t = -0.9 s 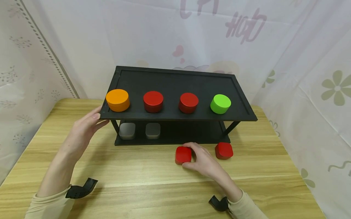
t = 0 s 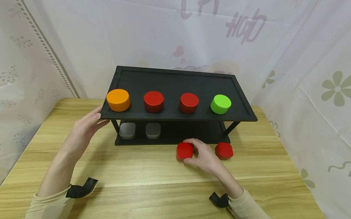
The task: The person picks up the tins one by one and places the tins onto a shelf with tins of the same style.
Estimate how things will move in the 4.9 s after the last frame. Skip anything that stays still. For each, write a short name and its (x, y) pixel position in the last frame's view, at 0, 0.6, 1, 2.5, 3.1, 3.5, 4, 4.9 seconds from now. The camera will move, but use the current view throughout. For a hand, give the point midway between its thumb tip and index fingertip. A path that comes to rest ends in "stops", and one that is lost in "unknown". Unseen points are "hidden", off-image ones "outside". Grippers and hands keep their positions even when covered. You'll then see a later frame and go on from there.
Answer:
red rounded square tin: (185, 151) (185, 145) (185, 140) (183, 131) stops
right hand: (179, 152) (179, 146) (180, 140) (179, 131) (178, 130) (178, 130) (178, 130) (182, 130)

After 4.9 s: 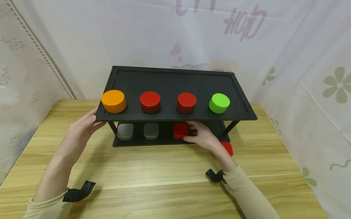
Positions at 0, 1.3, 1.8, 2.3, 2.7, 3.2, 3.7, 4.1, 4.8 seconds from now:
right hand: (181, 130) (193, 131) (200, 134) (207, 138) (212, 140) (215, 146) (218, 149) (220, 151) (222, 151)

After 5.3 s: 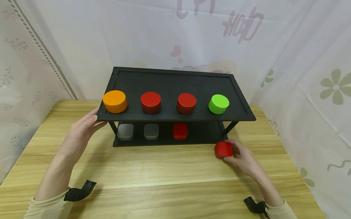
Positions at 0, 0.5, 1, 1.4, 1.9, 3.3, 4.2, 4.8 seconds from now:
red rounded square tin: (223, 150) (223, 148) (220, 144) (219, 140) (216, 134) (210, 131) stops
right hand: (221, 150) (221, 147) (219, 143) (216, 139) (213, 133) (208, 130) stops

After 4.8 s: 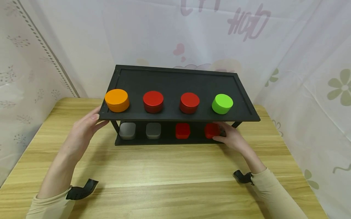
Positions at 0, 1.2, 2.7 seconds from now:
left hand: (98, 111) (99, 111) (107, 136)

